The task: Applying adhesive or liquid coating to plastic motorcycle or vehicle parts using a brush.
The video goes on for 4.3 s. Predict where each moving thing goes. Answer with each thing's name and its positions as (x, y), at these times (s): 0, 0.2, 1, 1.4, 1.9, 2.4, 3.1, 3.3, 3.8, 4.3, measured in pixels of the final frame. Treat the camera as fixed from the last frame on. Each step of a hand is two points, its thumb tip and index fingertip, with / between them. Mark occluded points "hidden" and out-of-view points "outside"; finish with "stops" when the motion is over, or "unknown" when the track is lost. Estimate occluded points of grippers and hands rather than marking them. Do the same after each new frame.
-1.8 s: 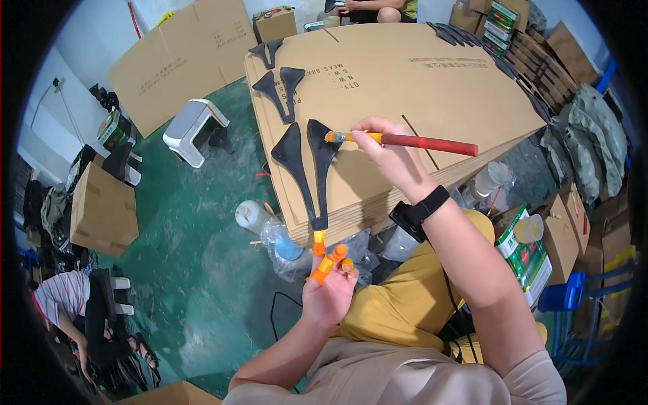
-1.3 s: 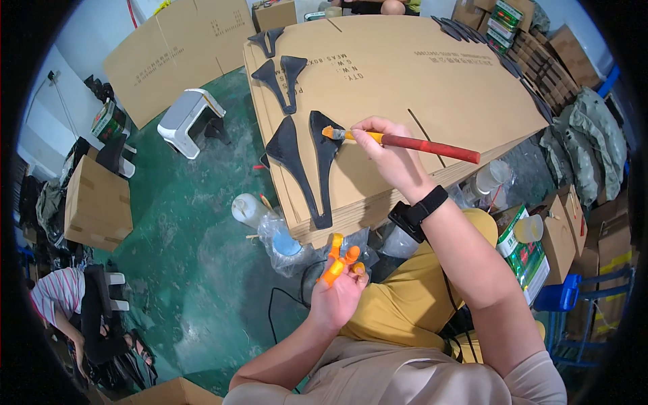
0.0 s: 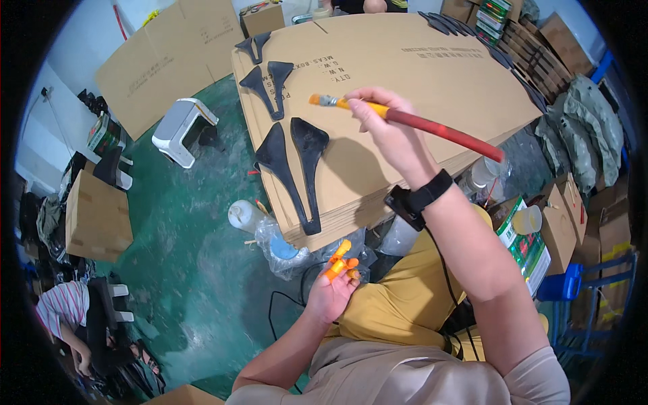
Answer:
paintbrush with red and yellow handle: (403, 117) (505, 117) (587, 315) (582, 326) (582, 326) (582, 323) (583, 296) (585, 290) (585, 281) (576, 270)
black V-shaped plastic part: hidden hidden hidden hidden (486, 311) (533, 294) (574, 256) (565, 246) stops
left hand: (335, 264)/(343, 255) (339, 251)/(365, 243) (493, 275)/(490, 273) (488, 306)/(494, 299) (469, 315)/(487, 301) (522, 279)/(531, 278) (557, 262)/(566, 239) (573, 228)/(583, 216) (560, 228)/(574, 219) (546, 234)/(564, 221)
right hand: (352, 103)/(350, 105) (469, 86)/(456, 80) (595, 294)/(591, 289) (593, 305)/(586, 301) (591, 314)/(587, 301) (593, 309)/(587, 296) (588, 268)/(583, 270) (591, 269)/(588, 263) (586, 256)/(580, 258) (580, 248)/(578, 242)

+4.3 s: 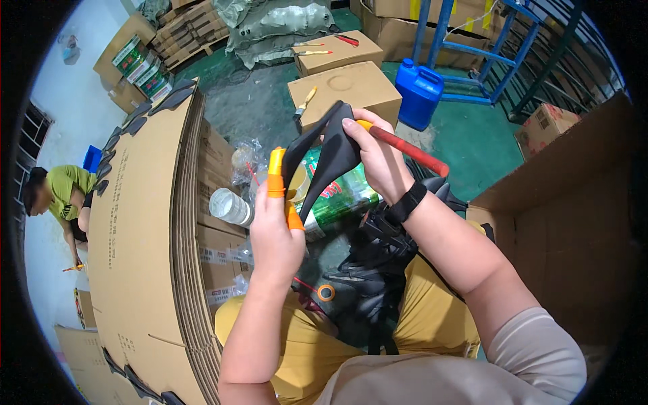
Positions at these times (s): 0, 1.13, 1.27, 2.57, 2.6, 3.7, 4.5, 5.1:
paintbrush with red and yellow handle: (383, 135) (367, 166) (360, 168) (338, 108) (332, 111) (332, 92) (339, 92) (306, 141)
black V-shaped plastic part: (322, 157) (318, 189) (312, 188) (246, 184) (246, 186) (252, 182) (259, 181) (251, 188)
left hand: (286, 211)/(275, 170) (317, 197)/(289, 157) (311, 194)/(295, 166) (242, 185)/(233, 173) (242, 188)/(233, 175) (252, 188)/(246, 174) (257, 186)/(253, 171) (251, 182)/(243, 167)
right hand: (345, 121)/(336, 121) (327, 160)/(317, 148) (320, 160)/(310, 148) (309, 115)/(305, 133) (301, 124)/(302, 140) (307, 103)/(308, 113) (309, 105)/(308, 119) (288, 161)/(296, 159)

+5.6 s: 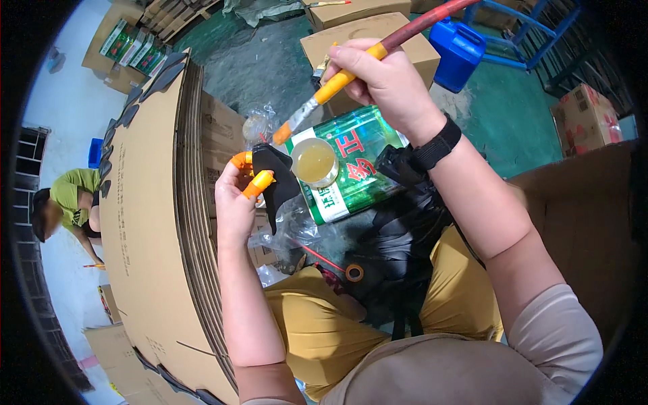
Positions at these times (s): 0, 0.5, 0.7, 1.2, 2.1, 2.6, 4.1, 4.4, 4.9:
paintbrush with red and yellow handle: (379, 51) (389, 57) (382, 69) (386, 66) (399, 65) (370, 102) (332, 149) (327, 160) (330, 182)
black V-shaped plastic part: (275, 178) (276, 179) (273, 181) (273, 179) (253, 185) (253, 201) (230, 210) (226, 207) (210, 201)
left hand: (272, 175)/(263, 156) (270, 172)/(261, 150) (263, 172)/(255, 149) (252, 172)/(246, 149) (207, 170)/(217, 149) (222, 162)/(236, 146) (203, 163)/(215, 152) (198, 161)/(202, 149) (177, 173)/(175, 161)
right hand: (335, 53)/(332, 75) (333, 61)/(331, 84) (327, 78)/(332, 104) (340, 69)/(340, 87) (348, 64)/(344, 86) (334, 124)/(325, 131) (324, 133)/(316, 155) (315, 146)/(310, 168) (322, 176)/(318, 192)

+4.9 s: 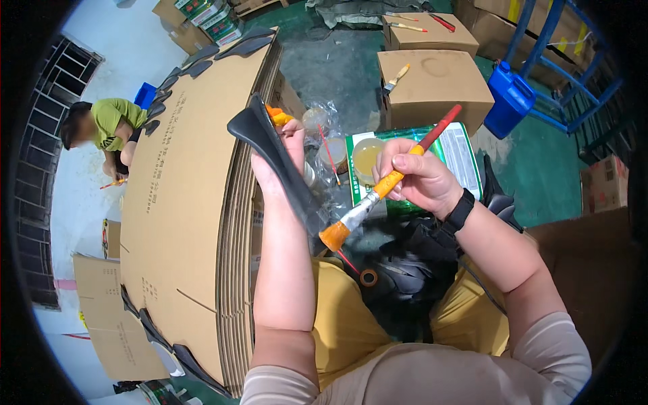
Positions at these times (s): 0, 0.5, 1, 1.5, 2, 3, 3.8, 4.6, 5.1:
paintbrush with red and yellow handle: (403, 167) (457, 144) (458, 120) (412, 126) (477, 97) (480, 107) (471, 110) (474, 111) (479, 112)
black V-shaped plastic part: (277, 160) (273, 149) (272, 147) (272, 122) (308, 116) (326, 112) (309, 115) (300, 116) (290, 123)
left hand: (255, 125)/(258, 114) (233, 141)/(238, 130) (234, 140)/(237, 127) (232, 142)/(230, 123) (295, 139)/(278, 111) (309, 133)/(295, 111) (257, 146)/(268, 127) (250, 145)/(260, 127) (246, 147)/(253, 133)
right hand: (399, 160)/(390, 173) (450, 134)/(437, 143) (442, 108)/(434, 118) (382, 143)/(392, 143) (454, 85)/(446, 97) (447, 93)/(438, 107) (449, 94)/(439, 108) (455, 91)/(441, 104) (457, 91)/(443, 101)

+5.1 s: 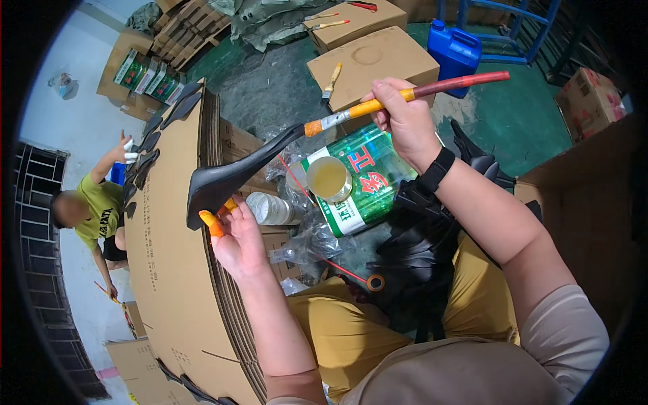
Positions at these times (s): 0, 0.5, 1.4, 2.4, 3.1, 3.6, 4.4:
paintbrush with red and yellow handle: (410, 94) (412, 94) (353, 161) (349, 128) (307, 214) (308, 213) (340, 122)
black V-shaped plastic part: (235, 177) (229, 181) (248, 161) (291, 123) (290, 232) (287, 227) (233, 198)
left hand: (205, 214)/(206, 200) (200, 218)/(201, 208) (252, 172)/(229, 170) (323, 168)/(295, 146) (297, 238)/(243, 180) (289, 231)/(235, 178) (227, 219)/(201, 206)
right hand: (377, 81)/(368, 99) (381, 81)/(369, 98) (303, 150)/(302, 142) (311, 118)/(340, 99) (292, 220)/(294, 189) (294, 221)/(292, 191) (323, 152)/(328, 150)

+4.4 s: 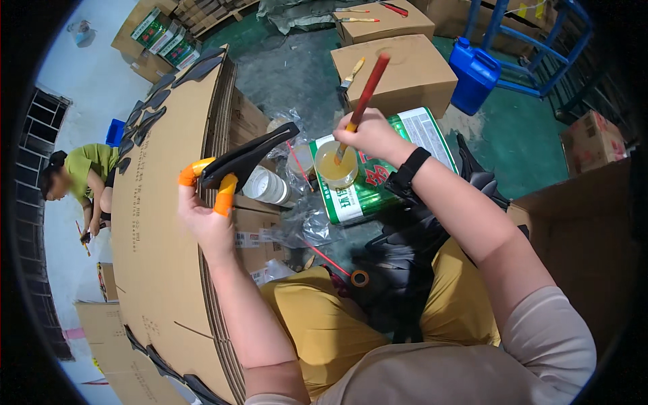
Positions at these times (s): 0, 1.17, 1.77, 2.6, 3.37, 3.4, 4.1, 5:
paintbrush with red and yellow handle: (359, 109) (417, 70) (422, 70) (437, 64) (405, 79) (398, 83) (402, 78) (397, 99)
black V-shaped plastic part: (243, 159) (292, 142) (282, 143) (265, 149) (231, 156) (230, 156) (254, 154) (270, 155)
left hand: (233, 179)/(208, 161) (291, 158)/(274, 138) (271, 163)/(250, 138) (228, 185)/(204, 164) (203, 191)/(186, 171) (199, 190)/(182, 169) (212, 177)/(206, 157) (220, 166)/(225, 154)
right hand: (338, 134)/(342, 134) (372, 72)/(366, 88) (388, 66)/(382, 83) (397, 63)/(395, 77) (370, 87)/(370, 99) (366, 92)/(367, 103) (360, 85)/(365, 103) (337, 116)/(340, 119)

